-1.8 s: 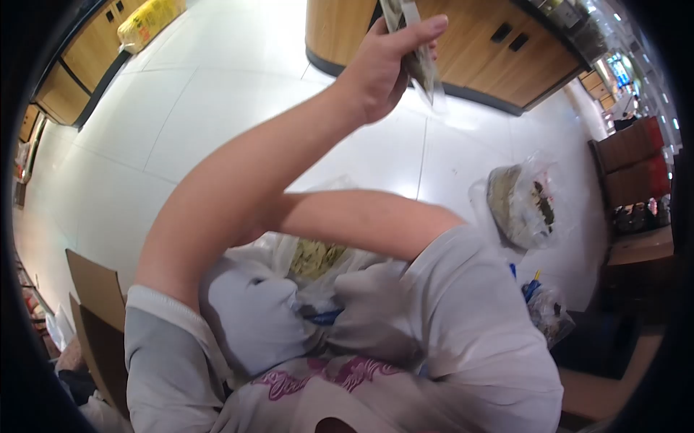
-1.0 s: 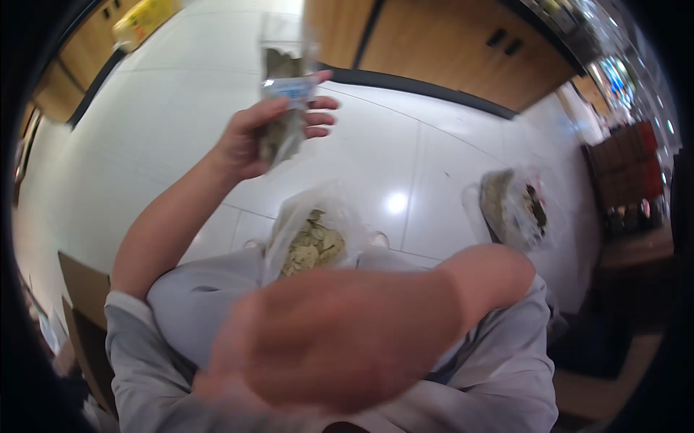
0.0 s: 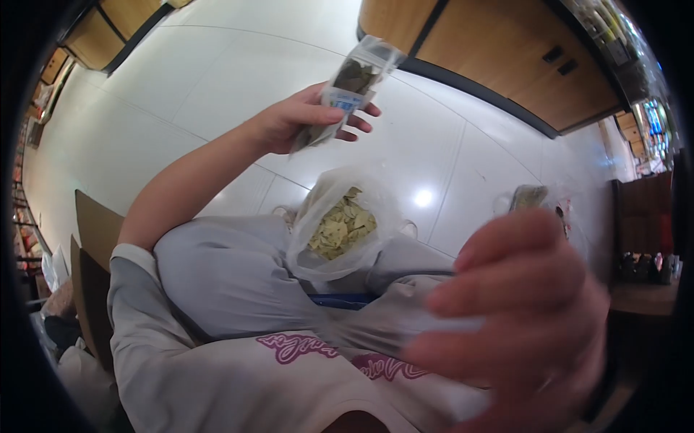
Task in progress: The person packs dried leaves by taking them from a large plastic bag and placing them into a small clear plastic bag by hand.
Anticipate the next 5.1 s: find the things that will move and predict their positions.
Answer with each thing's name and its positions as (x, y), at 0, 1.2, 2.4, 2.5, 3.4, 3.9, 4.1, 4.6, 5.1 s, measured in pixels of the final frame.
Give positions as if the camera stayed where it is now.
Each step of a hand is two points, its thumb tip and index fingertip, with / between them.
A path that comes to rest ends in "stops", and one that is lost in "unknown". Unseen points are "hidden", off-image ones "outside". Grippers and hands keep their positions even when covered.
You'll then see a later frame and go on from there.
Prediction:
small clear plastic pouch: (344, 95) (338, 154) (360, 180) (359, 178) (345, 145) (294, 139) (299, 141) (311, 143) (310, 133)
left hand: (339, 112)/(371, 91) (346, 183)/(368, 135) (361, 176)/(388, 164) (363, 164)/(390, 158) (350, 171)/(351, 114) (308, 157)/(302, 109) (313, 159)/(307, 111) (326, 162)/(321, 115) (317, 152)/(315, 107)
right hand: (413, 402)/(427, 386) (373, 148)/(382, 124) (376, 155)/(368, 147) (374, 154)/(366, 145) (532, 358)/(532, 362) (521, 350)/(523, 354) (518, 349)/(522, 353) (535, 354)/(535, 355) (527, 354)/(530, 361)

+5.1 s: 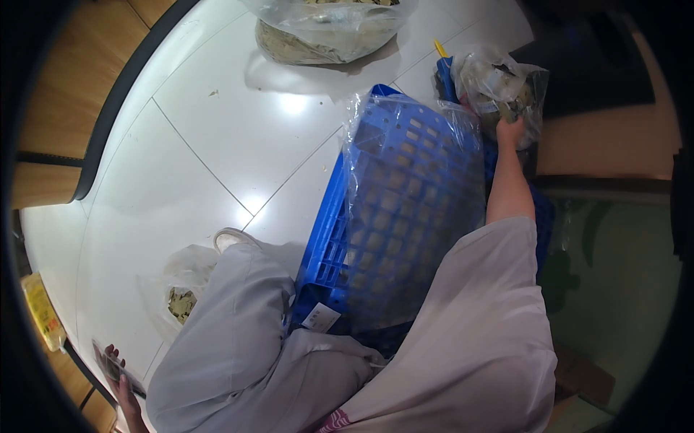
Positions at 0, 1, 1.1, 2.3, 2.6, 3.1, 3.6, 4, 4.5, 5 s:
small clear plastic pouch: (115, 368) (138, 429) (131, 425) (125, 394) (126, 389) (121, 378) (126, 386) (126, 382) (129, 385) (131, 386)
bunch of dried bay leaves: hidden hidden hidden hidden hidden (120, 360) (109, 387) (107, 378) (115, 385) (126, 396)
single dried bay leaf: hidden hidden hidden hidden hidden (105, 351) (94, 381) (92, 371) (97, 376) (105, 385)
left hand: (122, 377)/(102, 349) outside/(109, 406) outside/(104, 401) (156, 412)/(105, 373) (154, 407)/(106, 368) (146, 391)/(103, 365) (153, 399)/(106, 374) (153, 397)/(107, 370) stops
right hand: (503, 115)/(516, 114) (224, 339)/(212, 319) (230, 333)/(212, 312) (224, 317)/(222, 310) (205, 321)/(202, 313) (120, 362)/(122, 357) (107, 390)/(108, 384) (105, 380)/(107, 375) (110, 385)/(115, 382) (118, 393)/(120, 392)

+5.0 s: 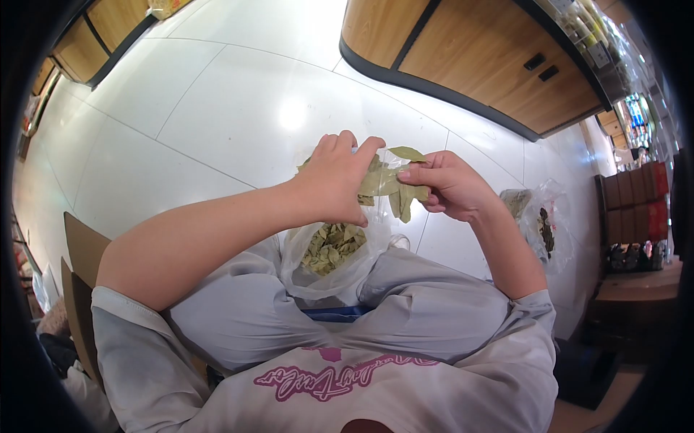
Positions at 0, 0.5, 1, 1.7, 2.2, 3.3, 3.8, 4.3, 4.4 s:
small clear plastic pouch: (358, 178) (350, 174) (341, 178) (341, 179) (343, 186) (345, 185) (342, 176) stops
bunch of dried bay leaves: (391, 183) (381, 188) (371, 200) (370, 194) (372, 204) (368, 200) (366, 198) stops
single dried bay leaf: (408, 154) (405, 153) (398, 162) (395, 150) (398, 162) (397, 157) (395, 147) stops
left hand: (359, 221)/(380, 147) (354, 209)/(383, 142) (343, 199)/(380, 143) (349, 202)/(375, 139) (349, 207)/(379, 147) (349, 211)/(378, 146) (354, 206)/(375, 136) (352, 215)/(370, 141) (351, 215)/(369, 140)
right hand: (401, 174)/(415, 183) (392, 181)/(400, 190) (389, 198)/(383, 190) (419, 180)/(405, 180) (401, 192)/(394, 193) (383, 196)/(380, 204) (411, 213)/(383, 200) (413, 219)/(373, 192) (418, 217)/(374, 194)

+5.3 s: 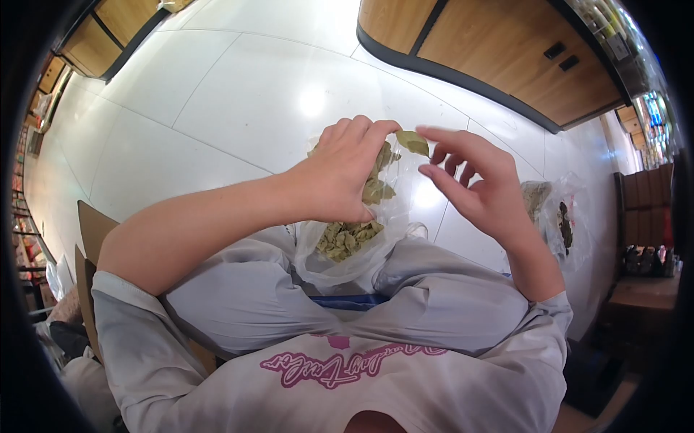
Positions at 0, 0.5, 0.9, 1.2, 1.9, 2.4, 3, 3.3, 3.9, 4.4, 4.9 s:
small clear plastic pouch: (359, 162) (363, 161) (361, 154) (362, 156) (357, 159) (346, 161) (347, 173) (345, 171) (349, 158) (358, 150) (341, 122)
single dried bay leaf: (422, 144) (433, 155) (419, 154) (387, 173) hidden hidden hidden hidden hidden hidden hidden
right hand: (429, 172)/(420, 140) (454, 144)/(448, 150) (440, 144)/(432, 155) (419, 165)/(403, 180) (432, 154)/(385, 186) (422, 170)/(390, 182) (397, 162)/(350, 197) (398, 161)/(362, 185) (443, 131)/(403, 147) (419, 127)/(400, 132) (359, 345)/(339, 324)

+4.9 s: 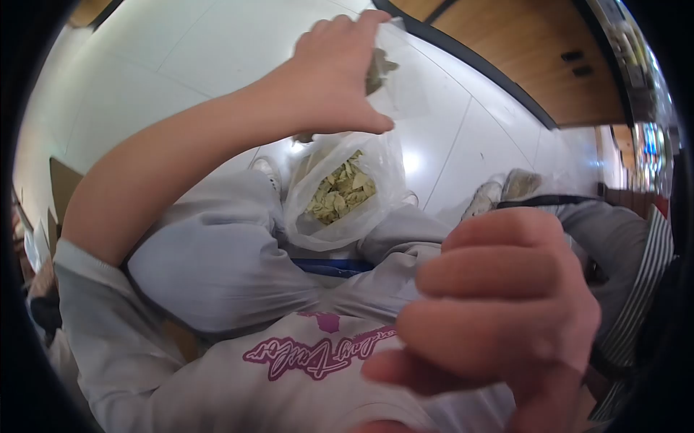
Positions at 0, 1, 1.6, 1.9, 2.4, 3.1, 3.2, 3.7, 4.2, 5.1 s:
small clear plastic pouch: (374, 81) (418, 40) (406, 44) (392, 35) (389, 52) outside outside (339, 10) (351, 42) (356, 41)
left hand: (381, 113)/(384, 19) (413, 74)/(437, 11) (398, 76)/(427, 11) (386, 73)/outside (381, 99)/(414, 2) (363, 46)/outside (359, 43)/outside (352, 53)/outside (353, 85)/outside (357, 83)/outside
right hand: (431, 368)/(409, 348) (589, 57)/(587, 58) (306, 64)/(285, 55) (95, 158)/(63, 163) outside (352, 177)/(364, 175) (355, 169)/(364, 172) (345, 162)/(345, 160) (354, 166)/(348, 156) (351, 182)/(350, 178)

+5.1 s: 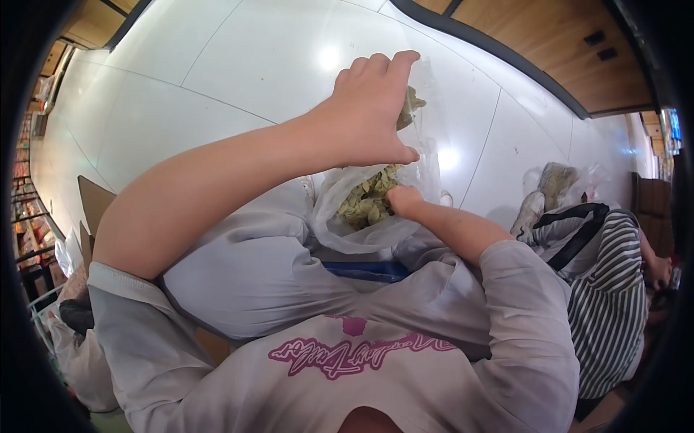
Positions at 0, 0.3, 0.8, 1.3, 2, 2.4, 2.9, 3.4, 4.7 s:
few broad dried bay leaves: hidden hidden (424, 175) (495, 95) (449, 98) (447, 109) (439, 138) (437, 129) (434, 118)
left hand: (408, 151)/(411, 60) (408, 147)/(411, 55) (406, 143)/(410, 51) (407, 166)/(421, 56) (429, 157)/(440, 45) (426, 155)/(454, 54) (425, 158)/(475, 69) (422, 154)/(461, 59) (417, 151)/(465, 62)
right hand: (395, 207)/(394, 203) (396, 197)/(395, 194) (431, 176)/(428, 176) (508, 102)/(504, 114) (463, 106)/(466, 124) (457, 119)/(465, 148) (449, 126)/(443, 138) (483, 141)/(453, 130) (474, 178)/(423, 141)

